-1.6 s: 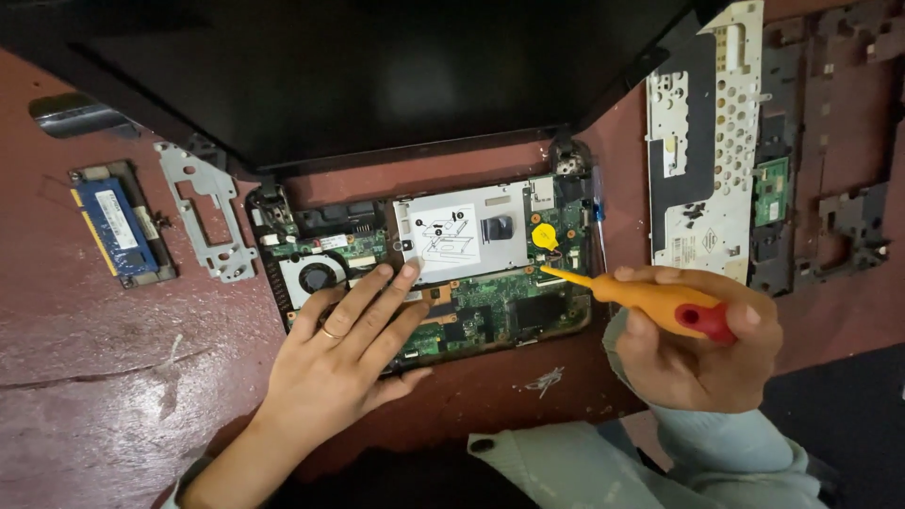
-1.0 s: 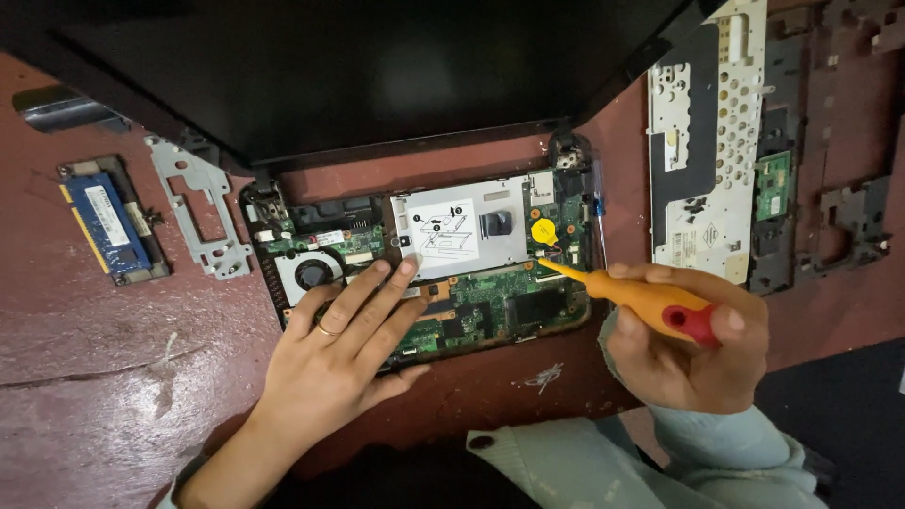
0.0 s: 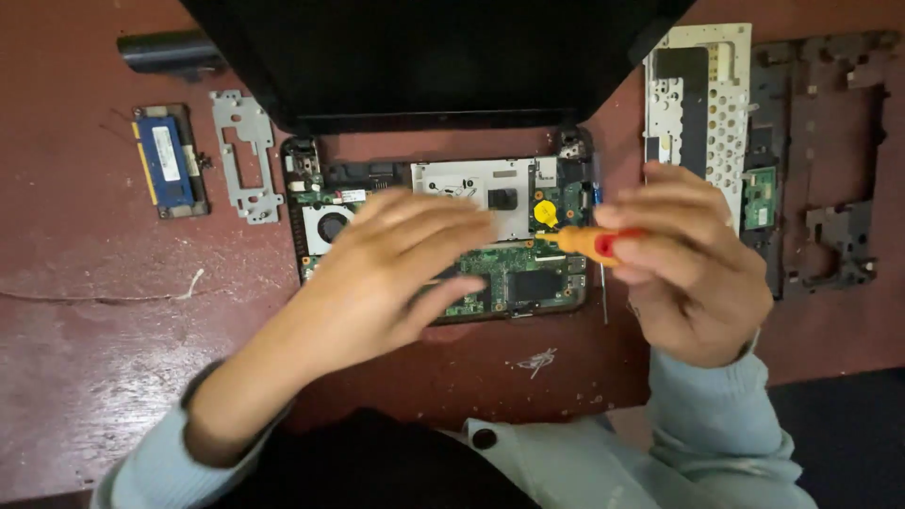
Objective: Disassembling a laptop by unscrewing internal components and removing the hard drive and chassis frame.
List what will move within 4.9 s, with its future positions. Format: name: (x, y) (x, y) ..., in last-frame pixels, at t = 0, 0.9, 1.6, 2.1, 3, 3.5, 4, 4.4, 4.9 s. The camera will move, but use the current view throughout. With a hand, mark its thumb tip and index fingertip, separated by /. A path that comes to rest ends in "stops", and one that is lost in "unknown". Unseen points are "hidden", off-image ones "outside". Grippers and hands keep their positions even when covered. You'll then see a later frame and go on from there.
orange screwdriver with red cap: (594, 243) (601, 259) (604, 261) (604, 262) (602, 264) (602, 259) (600, 256) (594, 263) (604, 256)
left hand: (486, 290)/(501, 240) (588, 280)/(599, 254) (595, 310)/(605, 239) (589, 299)/(613, 236) (598, 292)/(584, 249) (595, 290)/(581, 247) (594, 308)/(600, 232) (589, 312)/(584, 249) (590, 297)/(607, 235)
right hand: (614, 254)/(613, 246) (624, 279)/(632, 246) (621, 288)/(633, 260) (610, 288)/(637, 241) (617, 291)/(633, 255) (621, 282)/(642, 254) (618, 276)/(645, 253) (605, 289)/(639, 262) (609, 275)/(639, 253)

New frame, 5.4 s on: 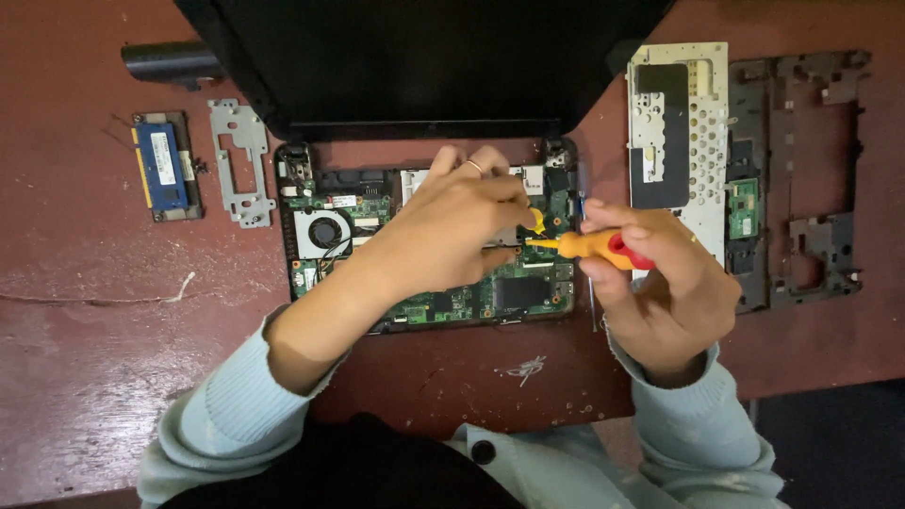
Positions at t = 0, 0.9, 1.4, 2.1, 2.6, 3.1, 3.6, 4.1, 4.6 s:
orange screwdriver with red cap: (594, 246) (682, 218) (660, 210) (627, 198) (597, 206) (568, 232) (548, 252) (564, 247) (573, 235)
left hand: (509, 265)/(532, 225) (291, 290)/(300, 284) (204, 262)/(197, 252) (359, 343)/(363, 281) (395, 349)/(392, 274) (395, 349)/(392, 272) stops
right hand: (596, 264)/(629, 228) (735, 215)/(726, 208) unknown

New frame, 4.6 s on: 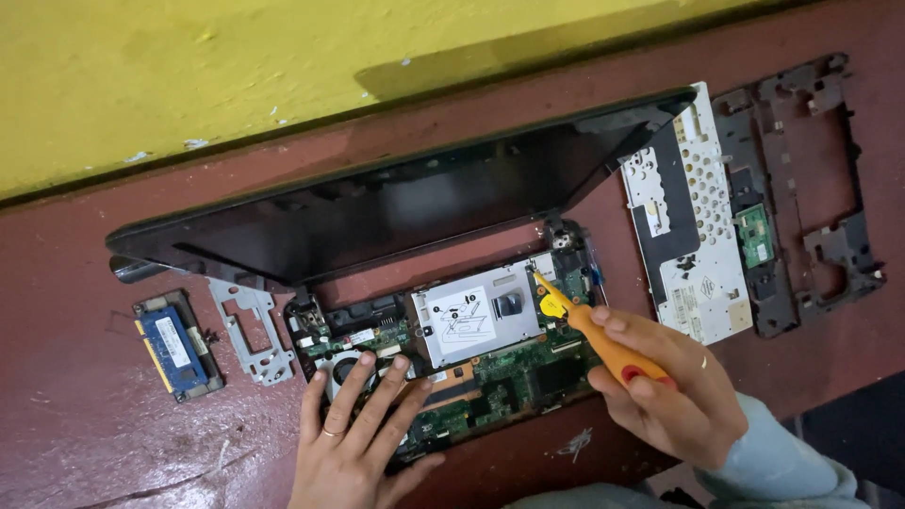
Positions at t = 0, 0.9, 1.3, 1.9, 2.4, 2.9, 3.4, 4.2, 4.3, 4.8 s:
orange screwdriver with red cap: (608, 344) (609, 337) (609, 278) (605, 273) (601, 268) (618, 294) (619, 269) (611, 267) stops
left hand: (448, 457)/(428, 381) (448, 458)/(428, 382) (444, 455)/(430, 383) (481, 377)/(477, 336) (584, 281)/(597, 263) (608, 324)/(626, 253) (590, 292)/(614, 241) (609, 310)/(597, 242) (589, 285)/(613, 238) (592, 288)/(588, 255)
right hand: (600, 372)/(632, 365) (601, 367)/(636, 358) (612, 289)/(638, 254) (598, 331)/(557, 325) (605, 290)/(596, 245) (645, 320)/(627, 283) (642, 298)/(631, 245) (611, 286)/(619, 236) (635, 282)/(638, 225) (597, 311)/(622, 251)

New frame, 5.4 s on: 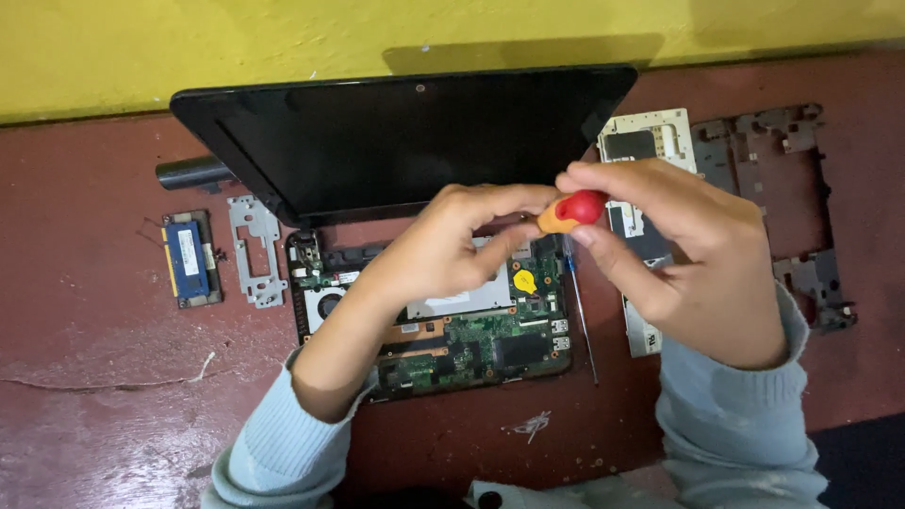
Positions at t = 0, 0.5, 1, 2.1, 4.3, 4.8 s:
orange screwdriver with red cap: (567, 213) (566, 215) (564, 210) (553, 214) hidden (456, 265)
left hand: (539, 235)/(569, 201) (541, 237)/(558, 207) (547, 238)/(553, 212) (555, 239)/(529, 213) (207, 351)/(204, 356) (325, 388)/(344, 363)
right hand: (575, 223)/(568, 177) (555, 233)/(559, 173) (561, 228)/(584, 139) (554, 217)/(551, 186) unknown

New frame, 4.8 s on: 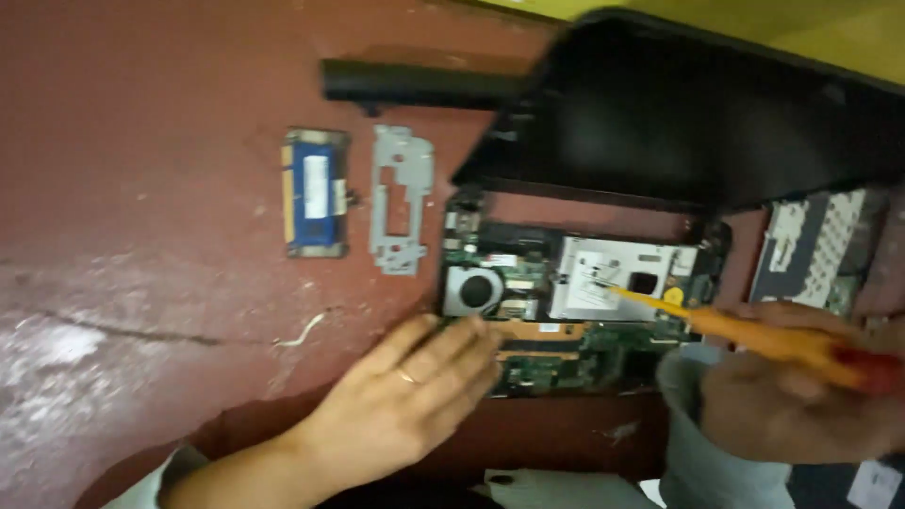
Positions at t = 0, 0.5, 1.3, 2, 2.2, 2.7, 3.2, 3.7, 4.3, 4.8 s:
orange screwdriver with red cap: (764, 336) (697, 364) (662, 348) (660, 332) (663, 340) (669, 336) (657, 334) (657, 332) (676, 348) (665, 328)
left hand: (469, 393)/(492, 368) (501, 392)/(528, 373) (500, 394)/(523, 377) (652, 363)/(659, 327) (660, 401)/(668, 318) (656, 366)/(670, 320) (658, 381)/(664, 315) (653, 355)/(664, 319) (652, 368)/(668, 310) (622, 389)/(645, 298)
right hand: (795, 332)/(868, 269) (724, 366)/(770, 344) (675, 392)/(675, 393) (696, 421)/(705, 334) (679, 368)/(719, 335) (683, 372)/(730, 327) (683, 373)/(730, 340) (709, 373)/(711, 335) (713, 373)/(726, 333) (705, 367)/(697, 313)

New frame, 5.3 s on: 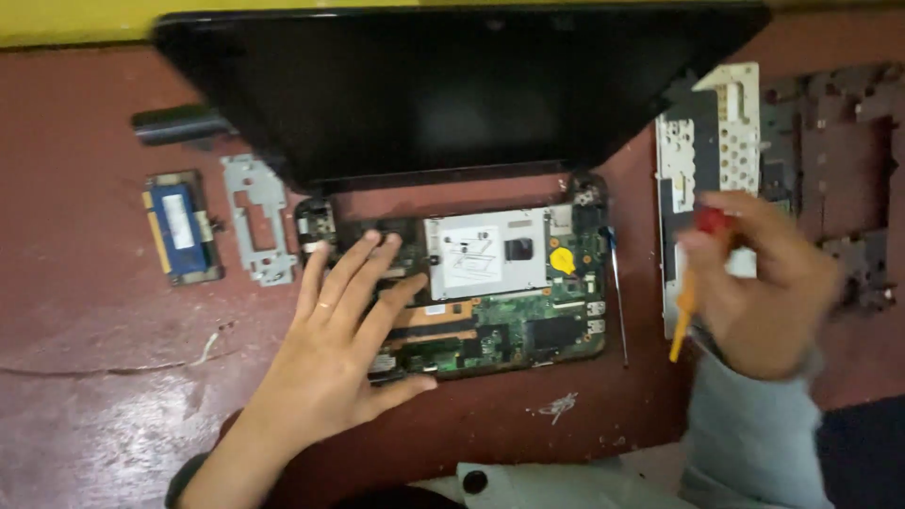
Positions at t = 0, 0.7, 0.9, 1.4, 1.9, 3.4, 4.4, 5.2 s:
orange screwdriver with red cap: (696, 276) (627, 214) (629, 226) (629, 226) (629, 226) (629, 226) (623, 256) (752, 335)
hard drive in silver caddy: (488, 254) (488, 254) (488, 254) (485, 253) (469, 254) (509, 312) (348, 496) (386, 397)
left hand: (441, 382)/(419, 278) (439, 401)/(434, 284) (428, 398)/(431, 304) (432, 393)/(430, 306) (436, 399)/(431, 305) (463, 324)/(493, 303) outside/(304, 455) (388, 359)/(395, 269)
right hand: (695, 230)/(714, 207) (612, 240)/(618, 220) (517, 285)/(548, 247) (506, 269)/(528, 262) (498, 255)/(514, 265) (568, 292)/(568, 294) (613, 245)/(640, 203) (824, 349)/(780, 330)

